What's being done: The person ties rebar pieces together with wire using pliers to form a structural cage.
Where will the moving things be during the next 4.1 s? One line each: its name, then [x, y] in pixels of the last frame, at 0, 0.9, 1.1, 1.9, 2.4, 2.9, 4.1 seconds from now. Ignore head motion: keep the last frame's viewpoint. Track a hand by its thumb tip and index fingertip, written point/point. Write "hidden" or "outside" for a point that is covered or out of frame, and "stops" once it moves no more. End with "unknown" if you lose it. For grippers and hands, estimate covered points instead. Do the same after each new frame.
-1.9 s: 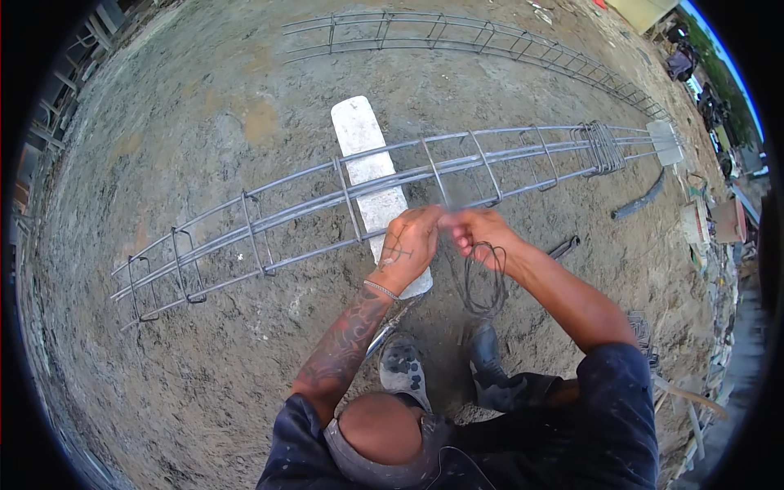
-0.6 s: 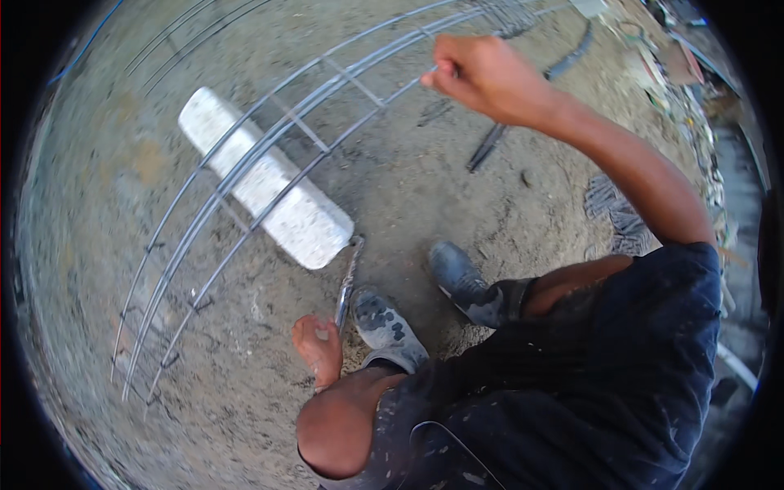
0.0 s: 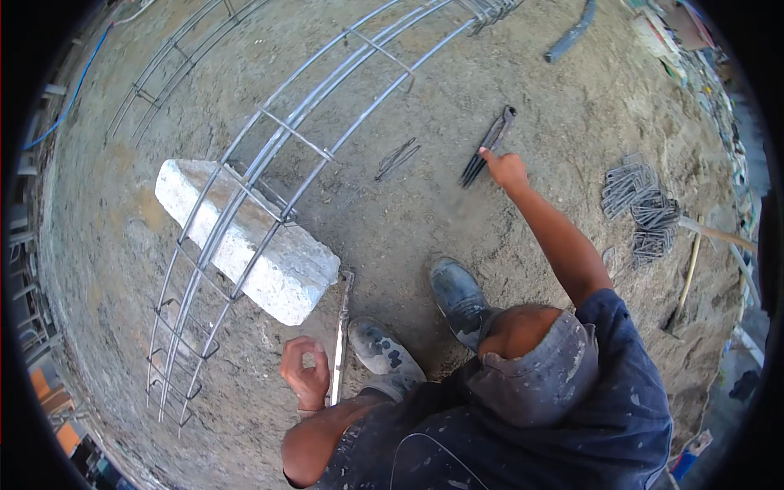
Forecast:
long black tying pliers: [490, 143] [394, 238] [339, 285] [326, 296] [317, 276] [317, 319] [368, 202]
coil of thin tie wire: [397, 159] [397, 159] [397, 159] [397, 159] [383, 110] [291, 90] hidden
left hand: [316, 343]/[315, 348] [380, 270]/[383, 237] [355, 246]/[355, 245] [356, 229]/[347, 236] [362, 202]/[358, 217] [319, 205]/[346, 213] [295, 178]/[256, 141]
right hand: [480, 157]/[498, 169] [452, 242]/[458, 253] [423, 288]/[434, 297] [383, 294]/[383, 294] [389, 288]/[400, 275] [370, 301]/[374, 311] [447, 184]/[452, 172]

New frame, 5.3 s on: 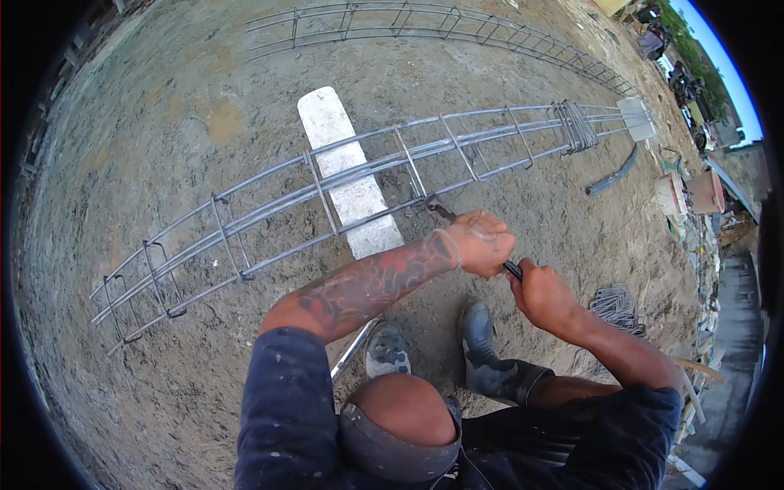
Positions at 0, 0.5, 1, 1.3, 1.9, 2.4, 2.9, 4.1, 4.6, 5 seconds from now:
long black tying pliers: [484, 243] [470, 256] [464, 258] [457, 264] [449, 262] [445, 267] [439, 265] [452, 272] [456, 266] [472, 245]
coil of thin tie wire: [475, 157] [475, 163] [475, 163] [472, 169] [467, 179] [464, 168] [469, 175] [515, 182] [515, 182] [381, 260]
left hand: [493, 265]/[488, 251] [488, 278]/[482, 266] [473, 273]/[471, 261] [492, 204]/[487, 174] [465, 202]/[453, 176] [465, 189]/[465, 184] [474, 195]/[455, 167] [480, 273]/[453, 237] [468, 229]/[459, 244] [478, 205]/[477, 230]
right hand: [508, 286]/[521, 279] [491, 306]/[480, 317] [488, 302]/[500, 296] [465, 313]/[468, 315] [462, 317]/[467, 318] [453, 318]/[463, 317] [451, 318]/[461, 316] [456, 320]/[457, 323] [454, 314]/[464, 315] [492, 285]/[509, 288]

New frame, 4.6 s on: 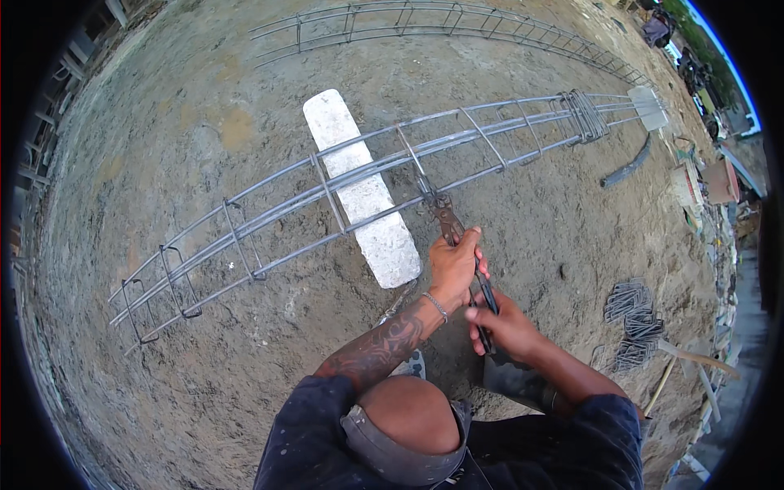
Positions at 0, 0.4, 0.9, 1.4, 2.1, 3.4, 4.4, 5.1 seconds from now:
long black tying pliers: [467, 263] [483, 242] [486, 249] [485, 246] [556, 251] [476, 251] [486, 237] [486, 237]
coil of thin tie wire: [519, 174] [391, 259] [407, 264] [442, 256] [490, 245] [459, 179] [448, 199] [397, 130]
left hand: [478, 226]/[469, 242] [488, 202]/[488, 227] [477, 207]/[485, 229] [492, 218]/[496, 234] [490, 296]/[461, 242] [459, 178]/[448, 175] [475, 195]/[451, 215] [420, 117]/[420, 144]
right hand: [465, 312]/[476, 313] [504, 282]/[522, 285] [505, 289]/[518, 282] [501, 297]/[511, 297] [570, 322]/[576, 309] [522, 272]/[515, 268] [513, 184]/[512, 182] outside/[379, 10]

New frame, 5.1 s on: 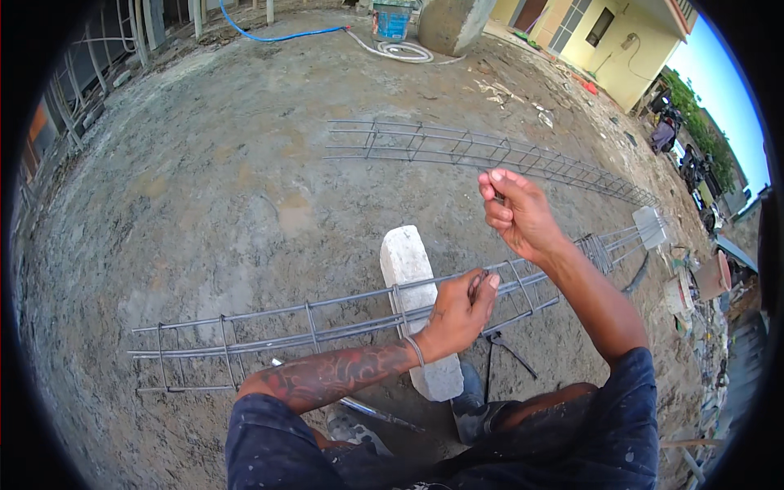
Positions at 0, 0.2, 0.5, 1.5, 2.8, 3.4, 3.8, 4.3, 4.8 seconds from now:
coil of thin tie wire: [480, 284] [492, 278] [530, 308] [514, 338] [506, 325] [502, 317] hidden hidden hidden
left hand: [497, 277]/[489, 294] [481, 241]/[487, 251] [460, 264]/[455, 251] [466, 250]/[460, 249] [448, 258]/[435, 261] [455, 254]/[446, 251] [464, 241]/[454, 247] [456, 261]/[450, 257] [458, 257]/[454, 253]
right hand: [496, 169]/[484, 175] [503, 168]/[490, 175] [526, 224]/[513, 229] [482, 274]/[472, 275] [472, 277]/[475, 275] [462, 280]/[461, 281] [454, 277]/[460, 275] [450, 277]/[457, 260] [451, 278]/[460, 261]

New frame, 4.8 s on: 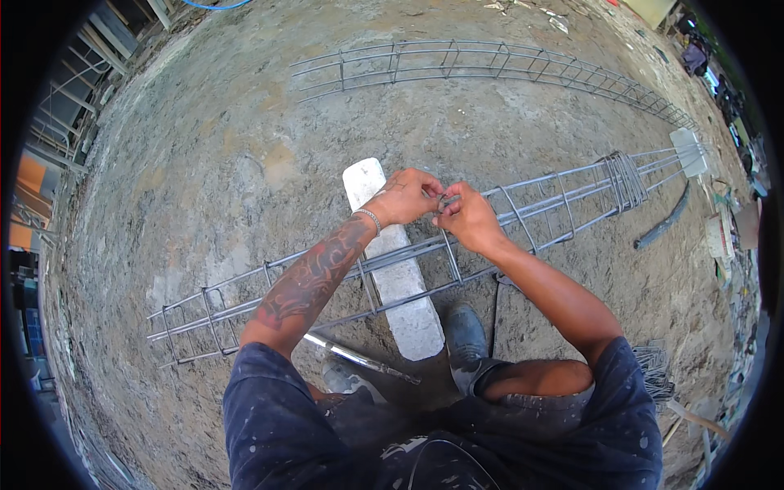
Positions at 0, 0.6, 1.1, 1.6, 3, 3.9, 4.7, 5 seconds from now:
left hand: [440, 197]/[437, 192] [438, 195]/[436, 191] [433, 213]/[436, 201] [427, 222]/[427, 215] [432, 203]/[422, 205] [428, 211]/[425, 205] [431, 215]/[426, 204] [427, 218]/[419, 198]
right hand: [436, 222]/[448, 200] [449, 219]/[455, 199] [449, 218]/[450, 200] [433, 199]/[436, 212] [458, 231]/[464, 235] [432, 193]/[435, 209] [430, 181]/[436, 211] [428, 196]/[443, 216]

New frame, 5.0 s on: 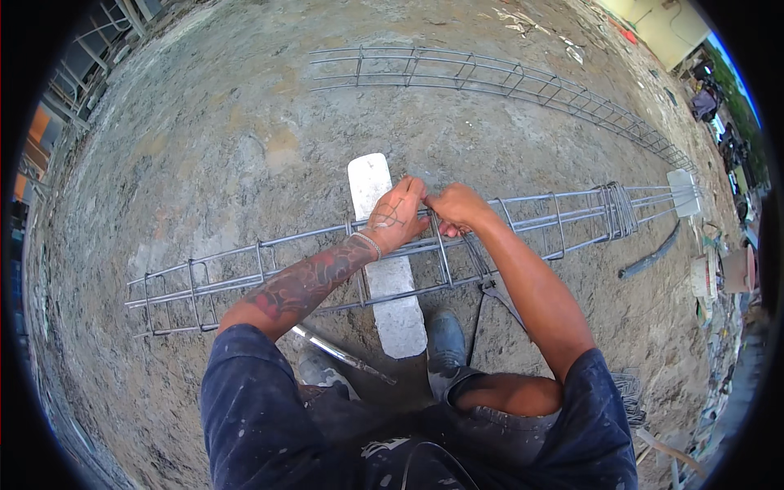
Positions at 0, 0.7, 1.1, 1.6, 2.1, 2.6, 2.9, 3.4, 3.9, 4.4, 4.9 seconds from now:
left hand: [425, 219]/[420, 198] [437, 197]/[435, 214] [426, 200]/[429, 211] [426, 210]/[426, 209] [446, 221]/[437, 207] [446, 207]/[440, 205] [448, 198]/[440, 208] [448, 191]/[441, 197] [463, 197]/[455, 213] [455, 187]/[446, 209] [440, 201]/[431, 196]
right hand: [428, 198]/[440, 220] [427, 203]/[438, 220] [420, 201]/[429, 223] [430, 203]/[441, 222] [447, 203]/[447, 219] [447, 204]/[449, 215] [442, 206]/[448, 219] [441, 198]/[443, 212] [446, 207]/[438, 214] [436, 209]/[431, 215] [432, 206]/[430, 211]

